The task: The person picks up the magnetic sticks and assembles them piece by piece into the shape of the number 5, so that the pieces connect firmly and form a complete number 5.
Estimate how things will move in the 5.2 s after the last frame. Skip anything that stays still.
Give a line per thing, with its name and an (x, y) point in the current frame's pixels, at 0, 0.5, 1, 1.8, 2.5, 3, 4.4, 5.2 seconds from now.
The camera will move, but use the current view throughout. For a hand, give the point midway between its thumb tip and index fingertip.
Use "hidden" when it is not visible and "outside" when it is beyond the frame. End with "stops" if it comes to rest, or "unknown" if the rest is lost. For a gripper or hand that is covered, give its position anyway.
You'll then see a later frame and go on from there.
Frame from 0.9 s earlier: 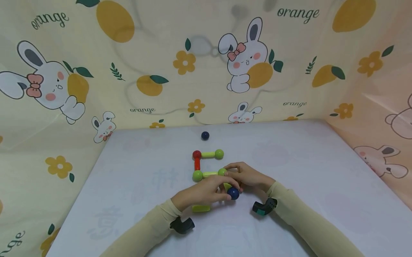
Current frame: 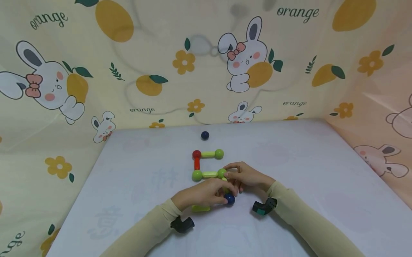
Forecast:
left hand: (236, 199) (232, 201) (233, 194) (212, 166) (204, 178) (203, 194) (204, 210) (206, 205)
right hand: (227, 172) (227, 173) (227, 173) (227, 173) (230, 171) (230, 182) (229, 198) (229, 198)

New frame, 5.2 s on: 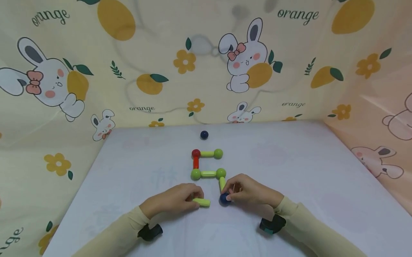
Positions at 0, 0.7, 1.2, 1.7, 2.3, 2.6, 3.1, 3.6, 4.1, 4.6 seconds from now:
light green magnetic stick: (202, 202) (207, 199) (209, 198) (210, 198) stops
left hand: (205, 203) (210, 201) (210, 200) (213, 200) (214, 201) (213, 201) (214, 197) (213, 182) (211, 166) (203, 135)

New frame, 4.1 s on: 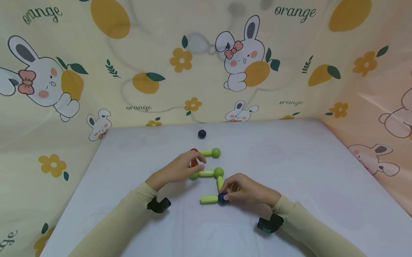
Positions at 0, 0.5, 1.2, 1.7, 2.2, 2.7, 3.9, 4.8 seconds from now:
dark blue magnetic ball: (202, 134) (202, 134) (203, 133) (203, 133) (204, 133) (200, 136) (190, 136) (187, 141)
left hand: (208, 166) (201, 134) (207, 129) (209, 134) (209, 134) (207, 137) (197, 138) (194, 142)

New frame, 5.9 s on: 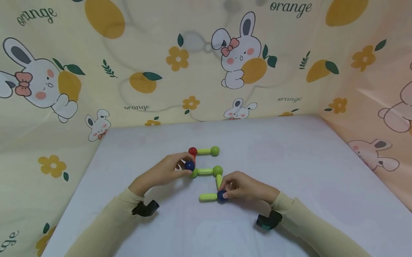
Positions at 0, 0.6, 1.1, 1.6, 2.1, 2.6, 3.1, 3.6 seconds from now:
dark blue magnetic ball: (190, 166) (189, 184) (189, 186) (189, 190) (190, 194) (193, 197) stops
left hand: (197, 168) (196, 186) (197, 188) (196, 191) (197, 195) stops

